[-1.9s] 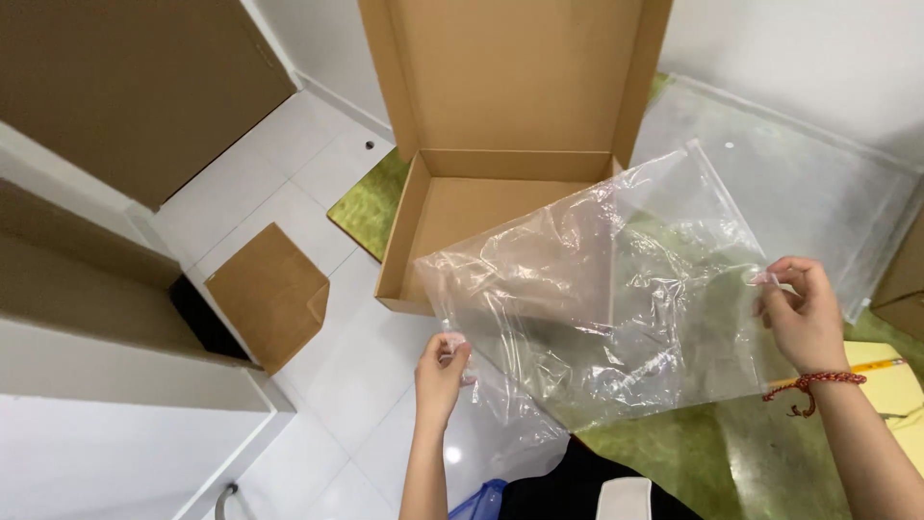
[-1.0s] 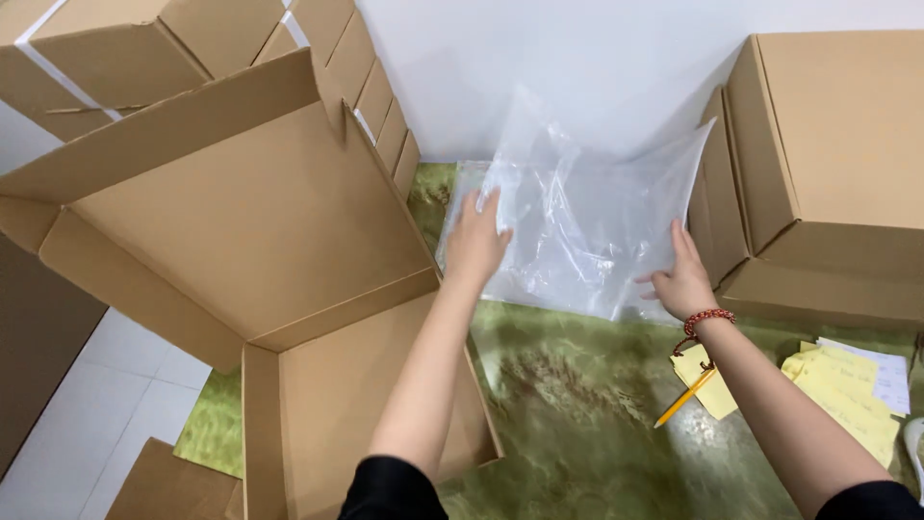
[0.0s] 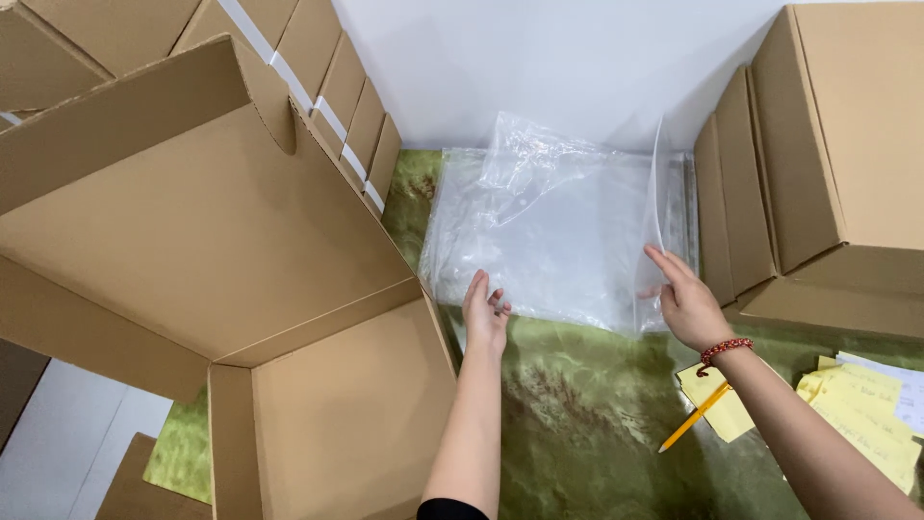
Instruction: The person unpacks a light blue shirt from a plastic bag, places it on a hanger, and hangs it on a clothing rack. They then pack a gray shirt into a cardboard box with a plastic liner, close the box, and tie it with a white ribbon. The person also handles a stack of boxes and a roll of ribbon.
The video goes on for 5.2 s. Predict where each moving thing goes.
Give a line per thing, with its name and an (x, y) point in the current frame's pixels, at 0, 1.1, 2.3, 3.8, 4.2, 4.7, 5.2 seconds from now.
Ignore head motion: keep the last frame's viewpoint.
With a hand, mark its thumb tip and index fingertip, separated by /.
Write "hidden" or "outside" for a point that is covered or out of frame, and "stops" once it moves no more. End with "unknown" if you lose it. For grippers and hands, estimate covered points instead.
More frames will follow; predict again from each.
clear plastic bag: (552, 231) (558, 233) (515, 302) stops
brown cardboard mailer box: (310, 335) (310, 335) (310, 335) (314, 377) (323, 406) (328, 448) (349, 427)
left hand: (487, 277)/(482, 274) (487, 294)/(480, 293) (425, 502)/(417, 460) outside outside outside outside
right hand: (666, 297)/(642, 250) (645, 343)/(618, 317) (432, 276)/(442, 251) (327, 269)/(362, 283) (341, 376)/(351, 326) (443, 506)/(417, 441) (467, 445)/(474, 416)

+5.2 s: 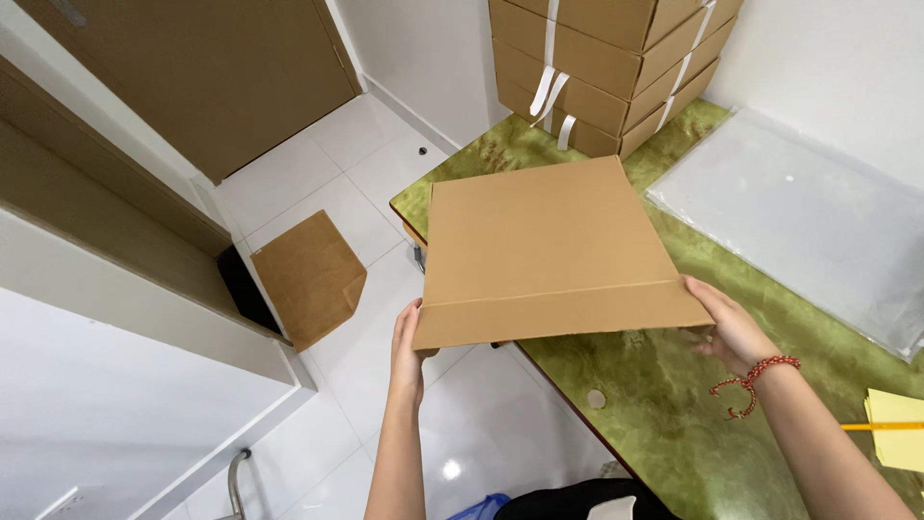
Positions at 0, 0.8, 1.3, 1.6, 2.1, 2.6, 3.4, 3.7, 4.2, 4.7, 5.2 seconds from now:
brown cardboard mailer box: (546, 253) (553, 260) (626, 237) (638, 231) (634, 230) (626, 223) (632, 243) (660, 237) outside outside outside
left hand: (413, 308)/(419, 300) (424, 307)/(437, 299) (403, 257)/(431, 234) (430, 241)/(448, 217) (440, 220)/(442, 193) (470, 206)/(479, 203) (489, 196)/(498, 202) (544, 196)/(519, 173) outside outside outside
right hand: (688, 280)/(686, 281) (709, 292)/(682, 293) (861, 239)/(807, 203) (803, 245)/(823, 205) (855, 219)/(898, 159) (844, 197)/(831, 191) (839, 235)/(877, 176) (894, 247)/outside outside outside outside

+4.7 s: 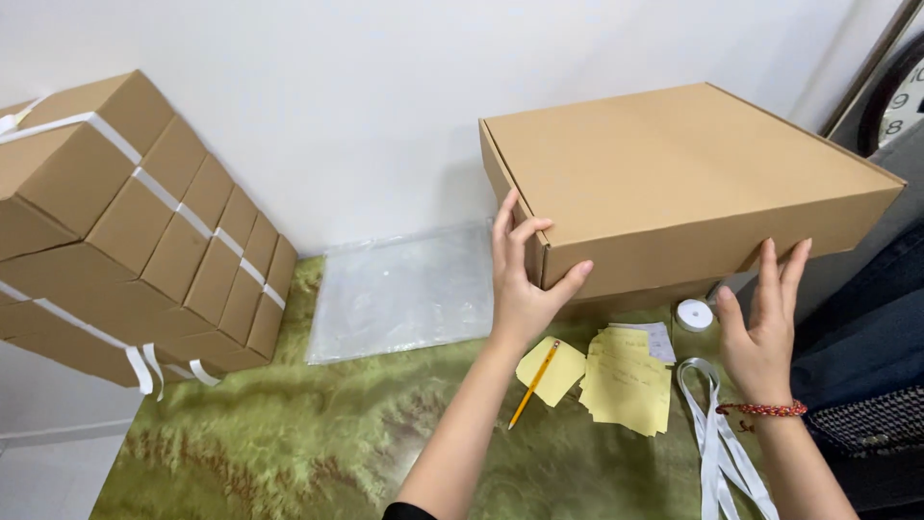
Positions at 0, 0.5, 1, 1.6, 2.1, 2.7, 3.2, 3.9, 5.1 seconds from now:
brown cardboard mailer box: (679, 188) (650, 161) (642, 157) (628, 182) stops
brown cardboard mailer box: (72, 162) (72, 162) (72, 162) (72, 162) (72, 162) (72, 162) outside outside (279, 428)
white ribbon: (22, 126) (22, 126) (22, 126) (22, 126) (22, 126) (22, 126) (53, 132) (15, 137) (298, 401)
yellow paper note: outside outside outside outside outside outside outside outside (230, 380)
left hand: (586, 267)/(550, 227) (577, 240)/(558, 197) (562, 223)/(541, 179) (527, 260)/(486, 218) (350, 364)/(352, 348) (27, 368)/(55, 347) outside outside (118, 472)/(146, 436)
right hand: (723, 292)/(768, 242) (682, 261)/(703, 210) (643, 253)/(691, 217) (616, 285)/(621, 290) (524, 318)/(532, 320) (98, 251)/(105, 251) outside/(93, 228) outside/(4, 206) (449, 449)/(452, 436)

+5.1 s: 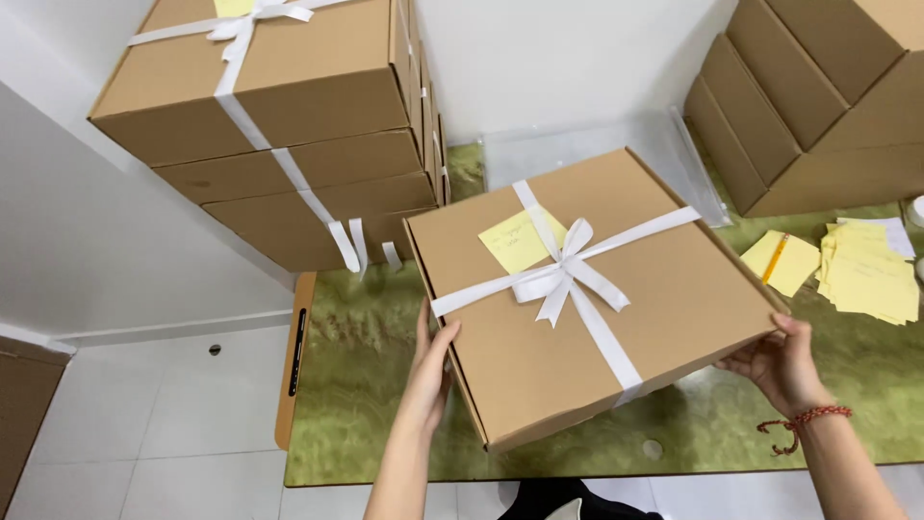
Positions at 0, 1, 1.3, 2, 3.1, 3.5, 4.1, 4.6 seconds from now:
brown cardboard mailer box: (589, 289) (577, 340) (572, 342) (571, 337) (584, 334) stops
white ribbon: (566, 269) (557, 330) stops
yellow paper note: (521, 238) (530, 299) (532, 303) (520, 280) (877, 295) (879, 281) stops
left hand: (456, 322)/(429, 296) (515, 305)/(484, 276) (518, 311)/(500, 301) (508, 288)/(505, 282) (690, 327)/(691, 321) (700, 332)/(699, 323) (569, 359)/(552, 351) (544, 359)/(535, 364)
right hand: (777, 315)/(740, 308) (705, 343)/(697, 336) (670, 320)/(683, 299) (674, 315)/(687, 295) (885, 309)/(877, 319) (778, 298)/(770, 298) (582, 339)/(584, 338) (607, 332)/(601, 335)

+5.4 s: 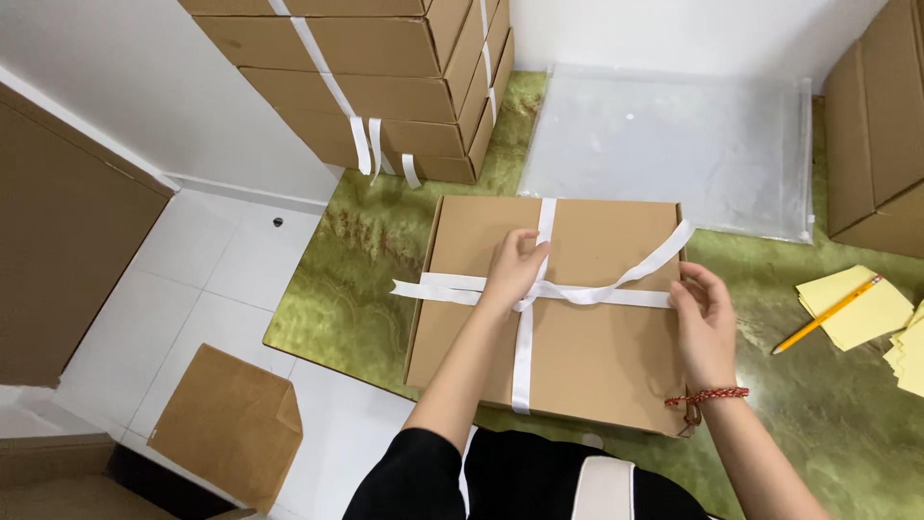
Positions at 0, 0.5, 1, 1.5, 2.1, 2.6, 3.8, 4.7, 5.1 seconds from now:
brown cardboard mailer box: (552, 308) (552, 308) (552, 308) (552, 308) (552, 308) (552, 308) (562, 332) (725, 311) (730, 318)
white ribbon: (537, 290) (539, 276) (527, 293) (572, 289) (559, 290) (553, 287) (497, 268) (441, 270) (459, 288)
left hand: (554, 248)/(540, 236) (594, 125)/(594, 107) (500, 264)/(500, 253) (564, 309)/(569, 304) (616, 362)/(624, 324) (620, 358)/(627, 318) (649, 191)/(637, 172) (512, 239)/(496, 212) (507, 297)/(501, 283)
right hand: (677, 286)/(687, 266) (615, 321)/(603, 319) (521, 326)/(506, 331) (858, 369)/(850, 362) (697, 395)/(701, 391) (698, 453)/(706, 433) (697, 369)/(677, 337) (904, 394)/(859, 393) (904, 408)/(875, 403)

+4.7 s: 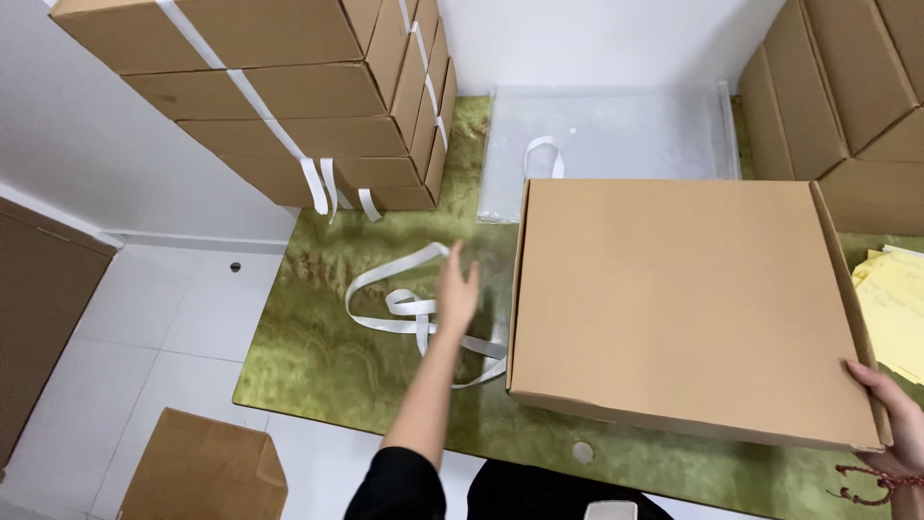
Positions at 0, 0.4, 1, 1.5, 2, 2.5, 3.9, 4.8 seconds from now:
brown cardboard mailer box: (686, 306) (691, 312) (648, 257) (655, 265) (586, 236) (551, 274) stops
white ribbon: (411, 303) (432, 318) (411, 382) (364, 312) (289, 383) outside outside outside
left hand: (477, 263)/(459, 239) (480, 322)/(473, 308) (459, 319)/(446, 310) (317, 338)/(320, 335) (224, 342)/(223, 320) outside outside outside
right hand: (851, 363)/(814, 366) (854, 376)/(829, 374) (783, 304)/(762, 293) (786, 315)/(776, 311) (691, 261)/(686, 261) (495, 295)/(474, 280) outside outside

